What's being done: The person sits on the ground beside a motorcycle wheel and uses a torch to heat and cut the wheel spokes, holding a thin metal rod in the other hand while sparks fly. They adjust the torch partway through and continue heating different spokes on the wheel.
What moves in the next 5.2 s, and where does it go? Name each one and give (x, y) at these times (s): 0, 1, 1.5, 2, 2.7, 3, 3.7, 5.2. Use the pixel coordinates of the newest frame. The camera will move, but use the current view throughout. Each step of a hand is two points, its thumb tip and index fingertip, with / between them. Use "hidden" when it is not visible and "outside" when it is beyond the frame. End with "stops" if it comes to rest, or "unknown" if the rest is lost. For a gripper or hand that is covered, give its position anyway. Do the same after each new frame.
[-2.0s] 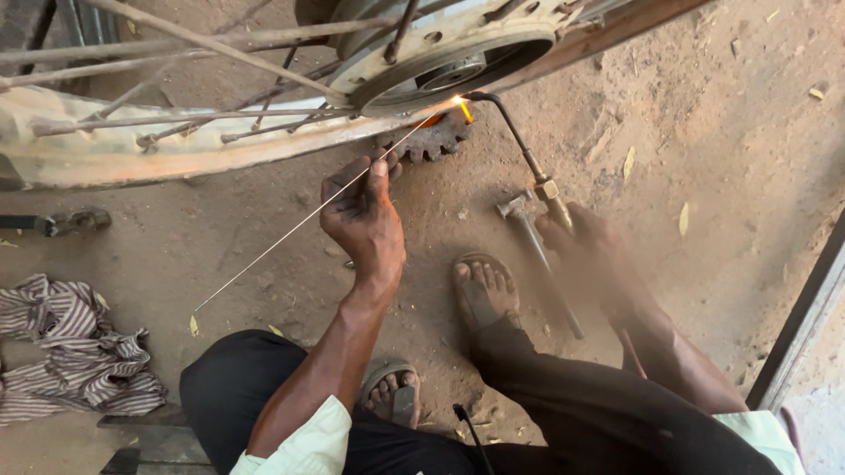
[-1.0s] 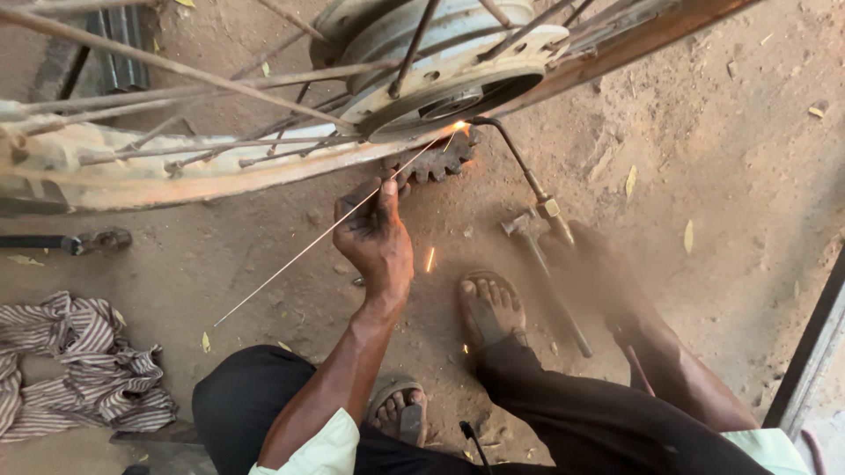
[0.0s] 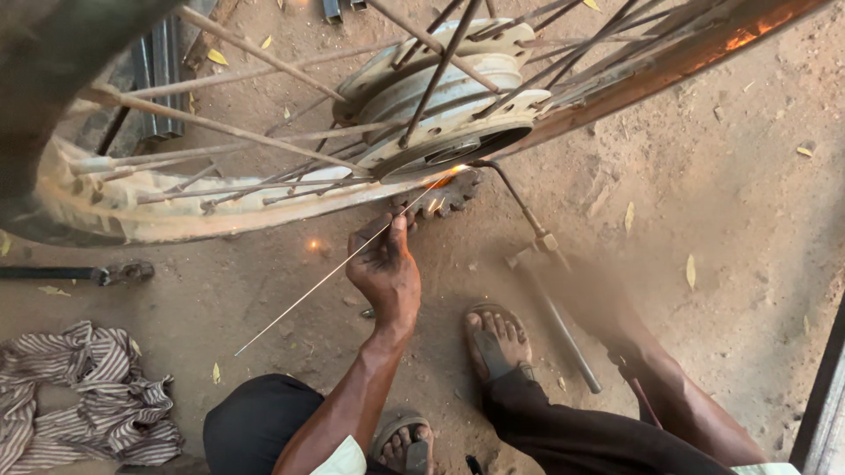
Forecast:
thin metal filler rod: (342, 264) (347, 266) (349, 266) (350, 266) (365, 274) (366, 274) (365, 273) (331, 251)
left hand: (398, 219)/(389, 215) (404, 221)/(394, 219) (406, 222)/(397, 217) (408, 221)/(399, 218) (420, 221)/(416, 218) (420, 220)/(415, 220) (419, 222)/(415, 218) (401, 222)/(376, 220)

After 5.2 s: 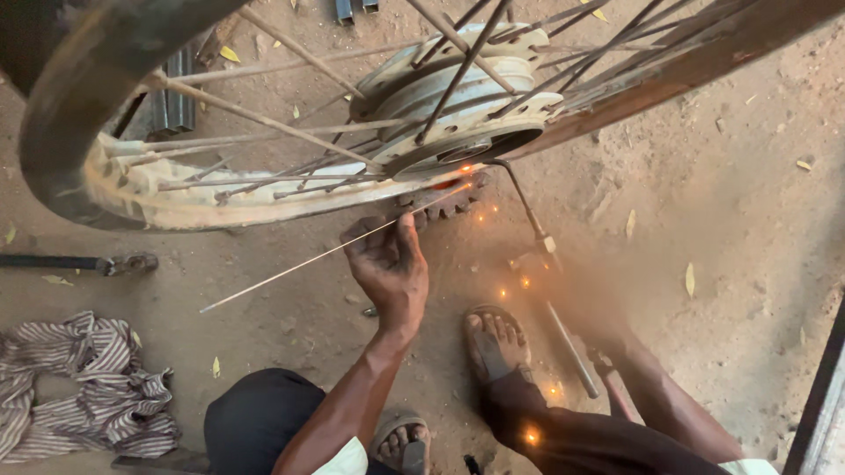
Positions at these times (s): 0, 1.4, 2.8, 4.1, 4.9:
left hand: (406, 221)/(381, 219) (407, 216)/(395, 211) stops

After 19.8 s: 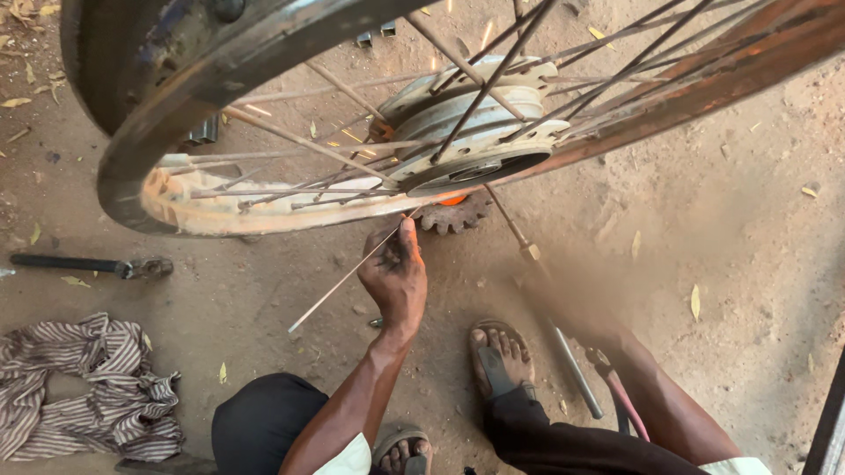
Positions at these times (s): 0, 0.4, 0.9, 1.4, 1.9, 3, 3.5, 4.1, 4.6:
right hand: (526, 281)/(523, 283) (527, 281)/(526, 286) (526, 280)/(525, 286) (526, 278)/(526, 286) (523, 278)/(526, 289) (520, 274)/(526, 272) (520, 276)/(527, 265) (519, 275)/(528, 254) (516, 282)/(527, 250)

